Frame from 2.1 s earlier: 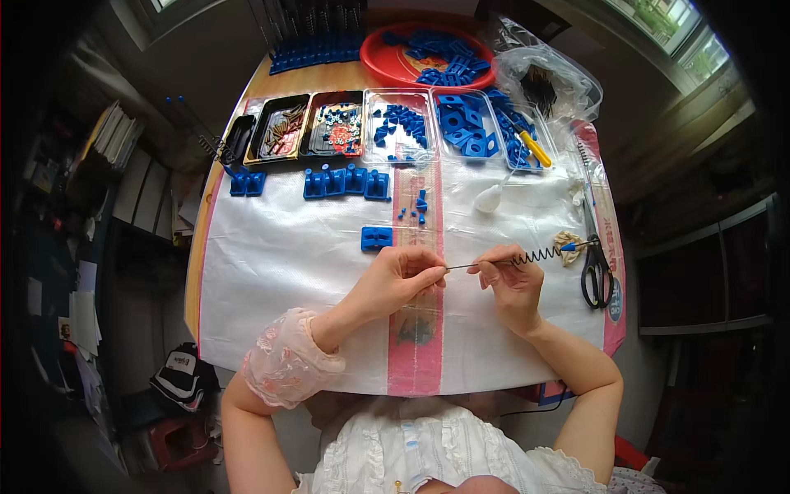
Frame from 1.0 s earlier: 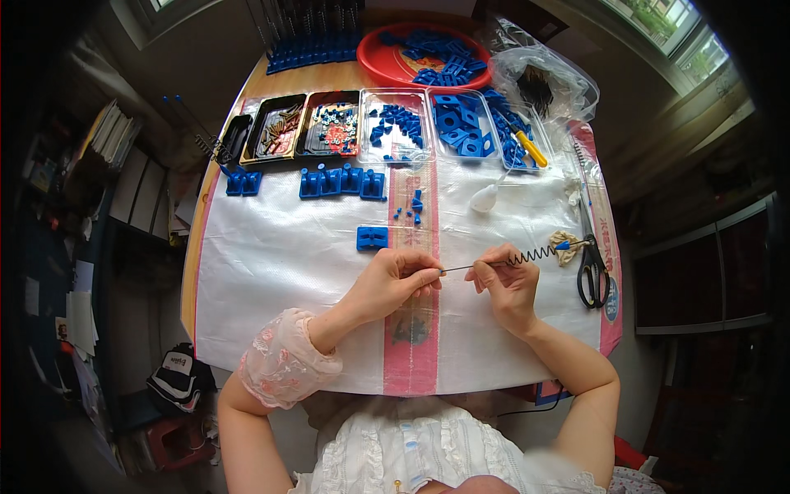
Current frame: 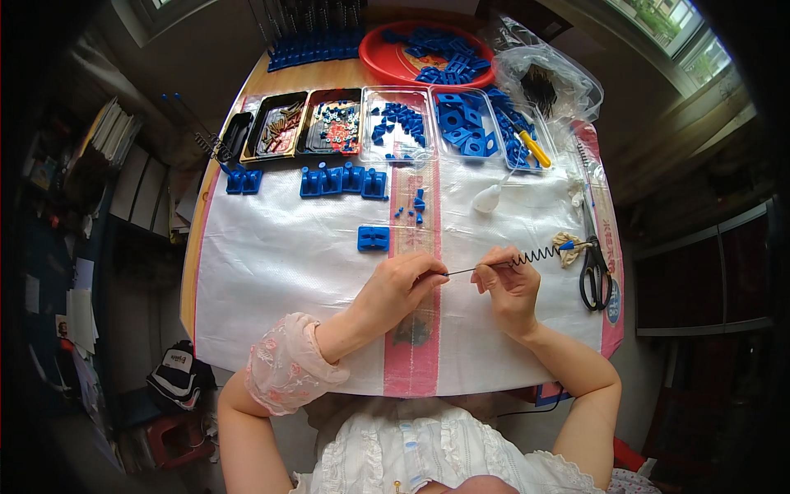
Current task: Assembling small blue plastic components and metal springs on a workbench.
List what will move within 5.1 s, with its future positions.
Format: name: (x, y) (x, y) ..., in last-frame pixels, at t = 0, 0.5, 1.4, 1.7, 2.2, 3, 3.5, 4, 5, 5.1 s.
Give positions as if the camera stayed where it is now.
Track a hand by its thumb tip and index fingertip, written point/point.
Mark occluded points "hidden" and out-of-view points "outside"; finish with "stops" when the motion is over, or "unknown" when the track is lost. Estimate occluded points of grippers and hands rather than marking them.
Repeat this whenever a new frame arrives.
metal rod with coil spring and blue tips: (518, 261) (520, 251) (518, 260) (519, 259) (519, 263) (517, 259) (517, 256) (513, 254) (485, 252) (483, 254)
left hand: (445, 282)/(442, 270) (443, 280)/(437, 271) (444, 283)/(437, 275) (443, 283)/(441, 273) (443, 288)/(443, 279) (442, 286)/(445, 279) (444, 287)/(445, 280) (453, 303)/(456, 286) (429, 260)/(426, 256) (429, 263)/(424, 260)
right hand: (477, 268)/(481, 265) (485, 258)/(486, 257) (476, 269)/(481, 266) (475, 268)/(479, 266) (474, 273)/(479, 271) (475, 268)/(480, 267) (474, 269)/(479, 267) (474, 276)/(480, 272) (517, 253)/(513, 250) (514, 255)/(510, 252)

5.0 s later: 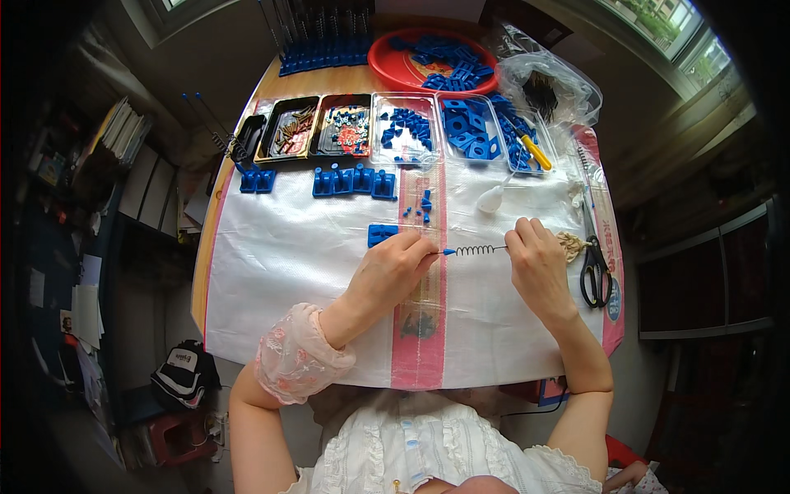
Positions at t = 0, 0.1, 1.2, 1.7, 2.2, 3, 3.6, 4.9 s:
small white glue bottle: (491, 199) (491, 199) (491, 199) (491, 199) (514, 199) (508, 233) (499, 243) (498, 258)
left hand: (435, 257)/(432, 253) (435, 260)/(431, 256) (376, 215)/(389, 217) (366, 250)/(364, 210) (383, 251)/(382, 221) (390, 246)/(393, 229) (392, 246)/(392, 233) (386, 260)/(388, 235)
right hand: (519, 251)/(515, 248) (517, 253)/(513, 250) (509, 223)/(527, 193) (492, 212)/(509, 183) (500, 205)/(510, 191) (517, 232)/(506, 224) (499, 243)/(498, 236) (491, 255)/(502, 256)

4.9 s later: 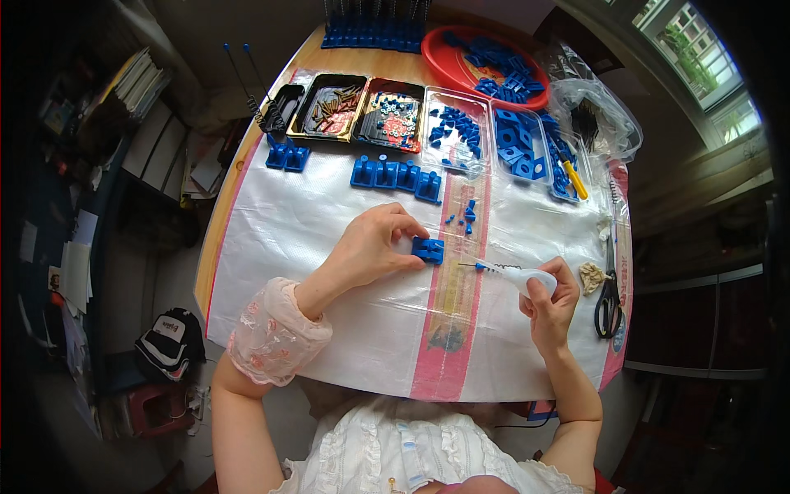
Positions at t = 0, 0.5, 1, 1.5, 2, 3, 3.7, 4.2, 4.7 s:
right hand: (527, 278)/(536, 279) (525, 280)/(535, 281) (524, 279)/(534, 281) (525, 279)/(535, 282) (532, 274)/(541, 279) (535, 264)/(545, 274) stops

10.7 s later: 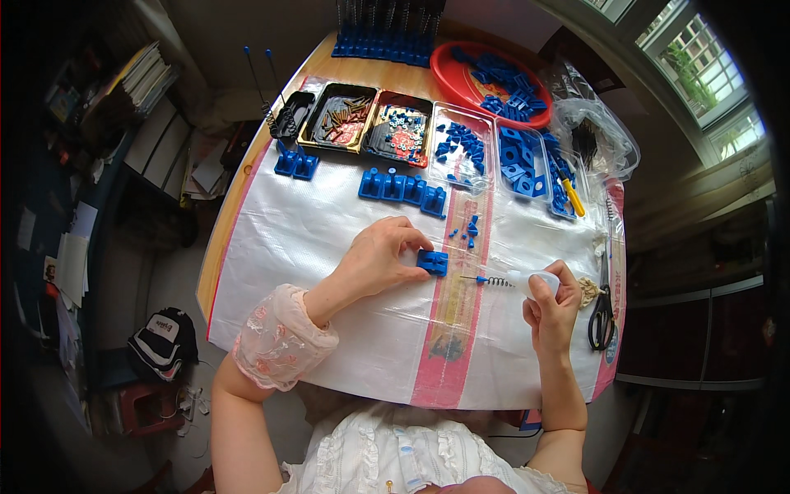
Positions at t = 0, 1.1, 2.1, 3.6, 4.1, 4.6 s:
metal rod with coil spring and blue tips: (507, 282) (507, 282) (507, 282) (507, 282) (512, 281) (534, 307)
small white glue bottle: hidden (547, 280) (578, 216) (534, 230) stops
left hand: (423, 276)/(427, 250) (423, 275)/(427, 250) (423, 273)/(427, 248) (416, 277)/(427, 236) (416, 270)/(428, 225) (471, 308)/(480, 296)

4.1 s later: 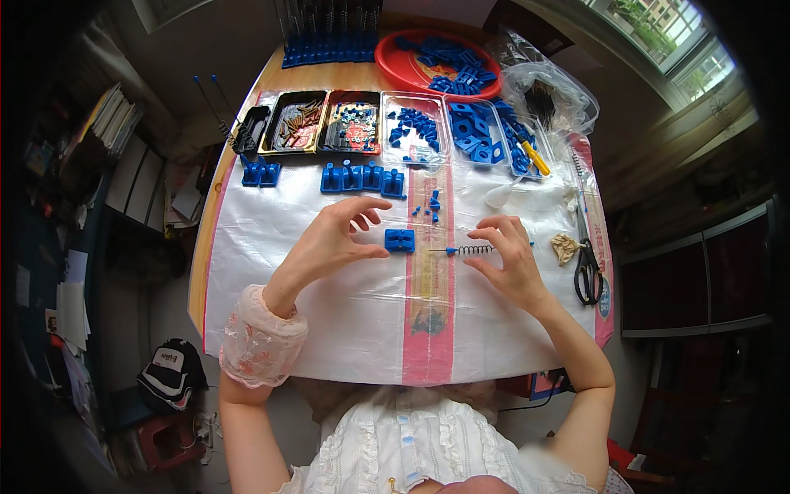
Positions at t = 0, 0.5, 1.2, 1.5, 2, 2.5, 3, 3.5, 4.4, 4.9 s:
metal rod with coil spring and blue tips: (486, 249) (509, 270) (507, 240) (493, 221) (491, 163) (454, 176) (443, 185) (439, 188) stops
left hand: (386, 253)/(390, 208) (442, 279)/(448, 265) (442, 278)/(450, 268) (435, 261)/(442, 250) (402, 237)/(398, 199) (395, 257)/(394, 229) stops
right hand: (471, 256)/(479, 240) (481, 278)/(480, 274) (483, 292)/(502, 271) (455, 254)/(455, 234) (451, 199)/(450, 185) (423, 207)/(423, 197) (417, 215)/(414, 206) (416, 218)/(411, 209) stops

